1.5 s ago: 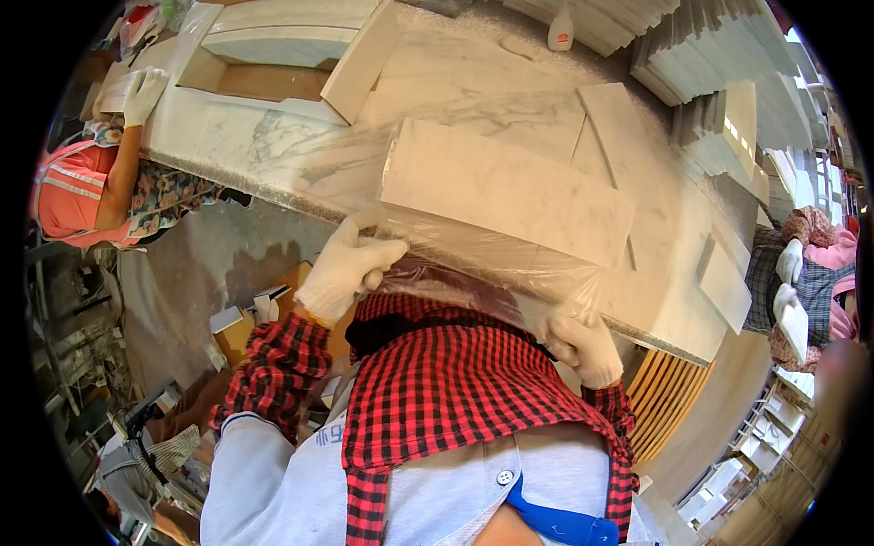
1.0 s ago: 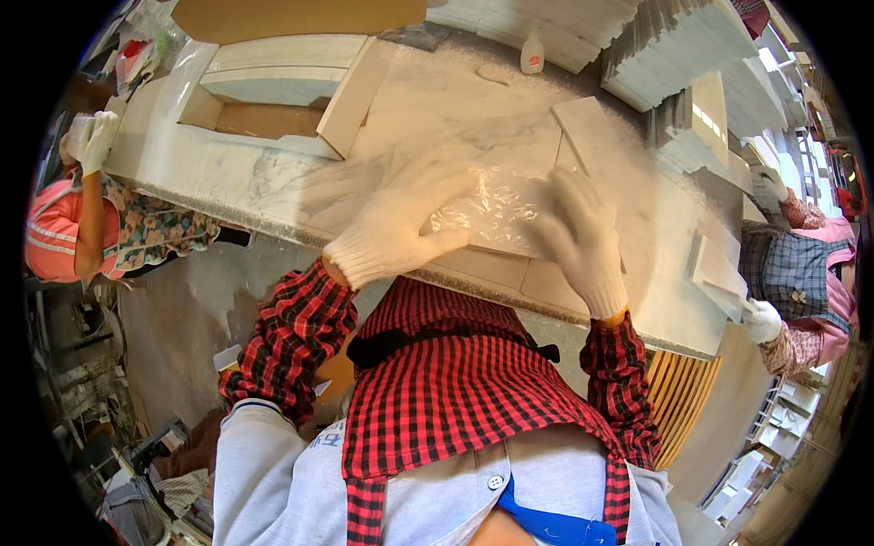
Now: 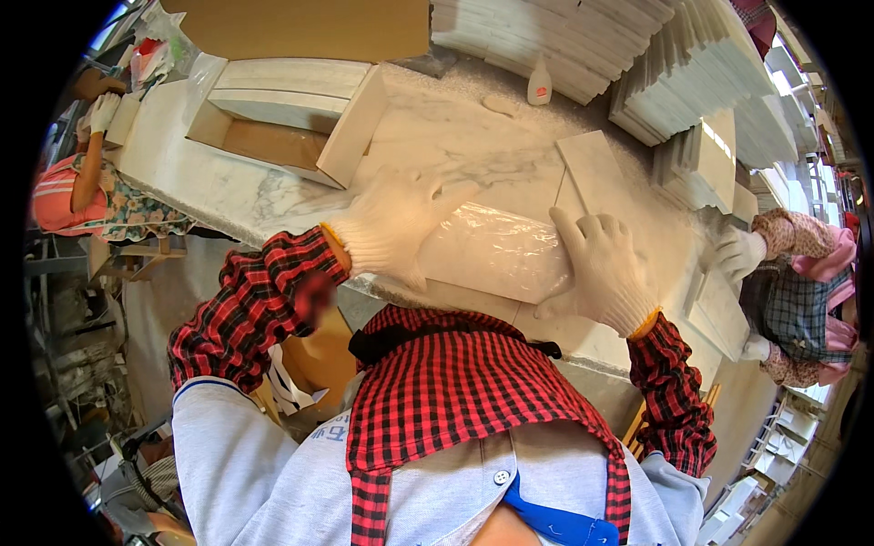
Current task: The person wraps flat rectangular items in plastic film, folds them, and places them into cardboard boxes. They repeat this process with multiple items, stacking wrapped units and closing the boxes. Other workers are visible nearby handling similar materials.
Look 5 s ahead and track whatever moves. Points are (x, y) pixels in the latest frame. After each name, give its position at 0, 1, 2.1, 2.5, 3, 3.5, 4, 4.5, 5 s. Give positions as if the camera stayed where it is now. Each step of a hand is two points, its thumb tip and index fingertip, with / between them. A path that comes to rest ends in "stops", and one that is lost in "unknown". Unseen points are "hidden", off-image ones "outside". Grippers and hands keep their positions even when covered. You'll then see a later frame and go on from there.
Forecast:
stack of white marble tiles: (492, 251) (483, 271) (478, 268) (486, 273) (480, 266) (473, 263) (474, 259) (468, 251) (414, 256)
clear plastic film sheet: (497, 248) (487, 265) (484, 263) (492, 269) (485, 261) (476, 259) (476, 255) (470, 250) (420, 255)
left hand: (425, 274)/(478, 187) (402, 261)/(382, 224) (405, 296)/(378, 206) (402, 282)/(375, 205) (352, 223)/(380, 194) (352, 240)/(371, 212) (348, 239)/(361, 190) (403, 282)/(374, 203) (298, 243)/(280, 198)
right hand: (547, 309)/(559, 213) (589, 230)/(579, 228) (617, 277)/(610, 243) (625, 284)/(610, 253) (613, 276)/(608, 240) (606, 277)/(603, 239) (601, 278)/(603, 236) (560, 314)/(561, 243) (491, 349)/(513, 260)

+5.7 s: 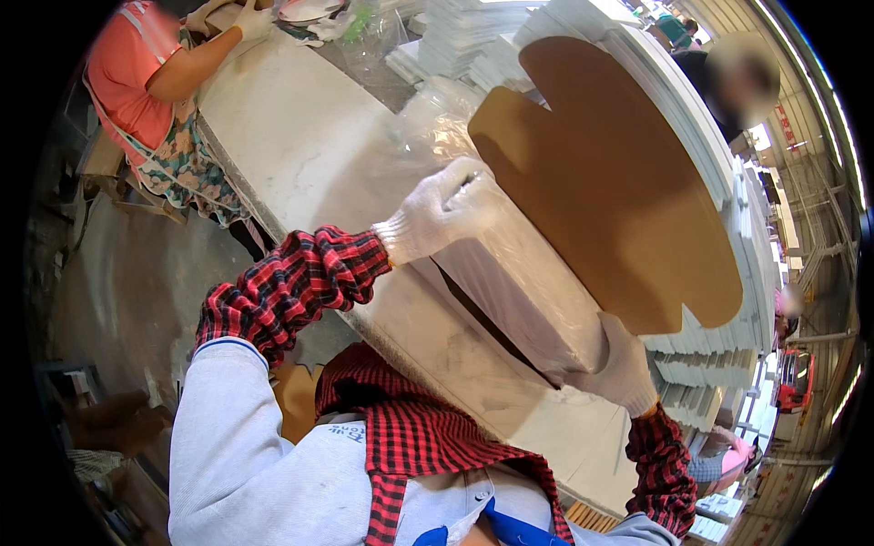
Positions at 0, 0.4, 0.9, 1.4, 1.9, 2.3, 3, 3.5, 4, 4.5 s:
stack of white marble tiles: (522, 284) (521, 287) (507, 294) (498, 298) (484, 307) stops
clear plastic film sheet: (522, 284) (521, 288) (505, 294) (497, 299) (484, 305) stops
white ES STONE cardboard box: (539, 273) (539, 273) (539, 273) (539, 273) (515, 289) (513, 287) (507, 303) (507, 298) (500, 298) (496, 299)
left hand: (486, 216)/(489, 181) (485, 229)/(487, 183) (464, 247)/(479, 199) (453, 267)/(470, 236) (457, 183)/(466, 176) (456, 158)/(477, 176) (415, 141)/(427, 111) (470, 187)/(478, 148) (442, 210)/(447, 180) (445, 216)/(453, 183)
right hand: (562, 375)/(594, 323) (560, 377)/(587, 323) (560, 381)/(582, 331) (545, 381)/(571, 333) (616, 356)/(605, 338) (600, 317)/(588, 308) (633, 359)/(650, 345) (616, 345)/(625, 332) (594, 359)/(600, 353) (590, 358)/(598, 351)

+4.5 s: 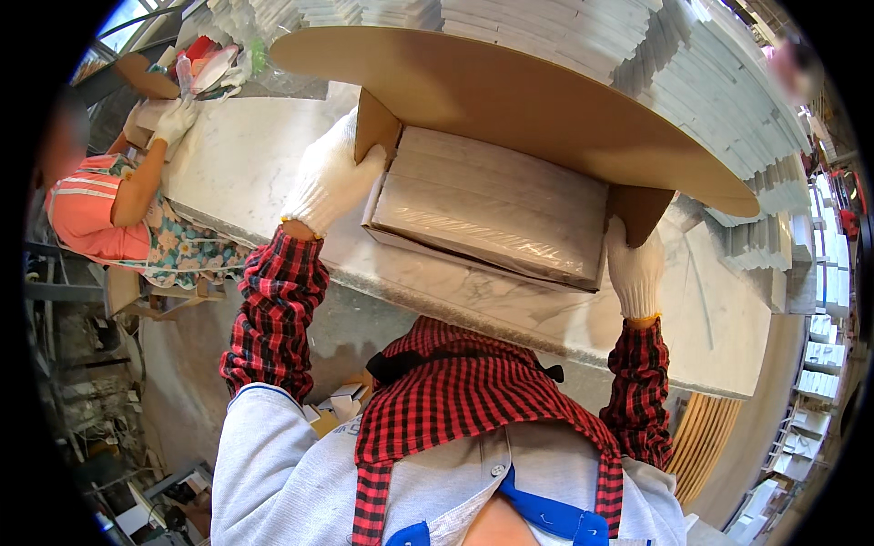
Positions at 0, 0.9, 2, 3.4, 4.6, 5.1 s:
white ES STONE cardboard box: (489, 202) (489, 210) (476, 220) (454, 204) (448, 269) (449, 258)
left hand: (377, 144)/(373, 115) (371, 172)/(370, 125) (361, 230)/(361, 210) (371, 231)/(372, 209) (405, 334)/(432, 317) (392, 320)/(407, 300)
right hand: (615, 218)/(623, 209) (592, 240)/(616, 188) (629, 254)/(619, 222) (394, 84)/(411, 51) (362, 202)/(367, 160) (355, 191)/(363, 152)

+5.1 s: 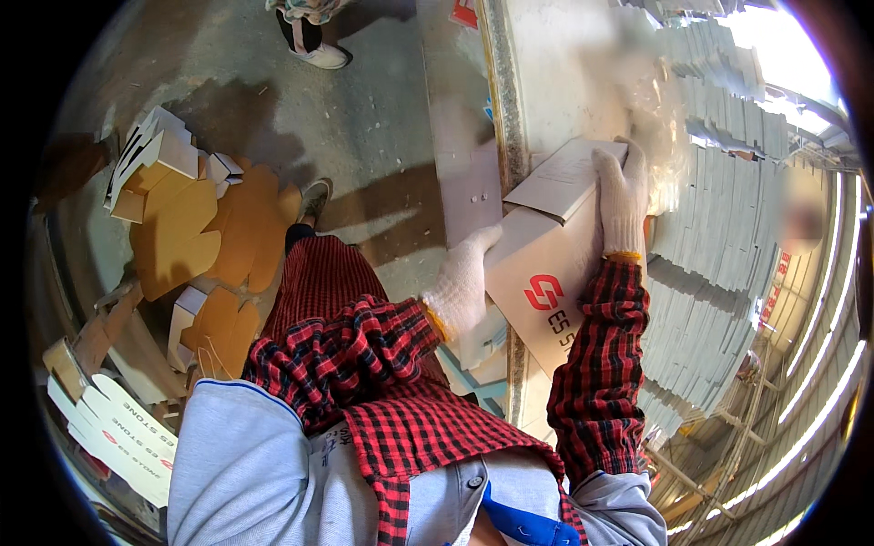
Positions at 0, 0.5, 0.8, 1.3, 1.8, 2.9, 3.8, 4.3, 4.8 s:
white ES STONE cardboard box: (557, 246) (553, 245) (570, 243) (577, 236) (577, 224) (587, 236) (572, 231) (570, 228) (569, 225)
left hand: (495, 230)/(512, 231) (468, 180)/(485, 185) (448, 142)/(460, 147) (517, 116)/(527, 124) (557, 93)/(550, 114) (596, 347)/(596, 313) (635, 104)/(628, 114) (642, 99)/(629, 114) (643, 101)/(632, 115)
right hand: (602, 152)/(618, 141) (591, 151)/(601, 146) (586, 142)/(595, 140) (621, 294)/(610, 287) (607, 319)/(595, 308) (504, 379)/(503, 336) (475, 337)/(473, 300) (475, 309)/(482, 276) (482, 304)/(484, 269)

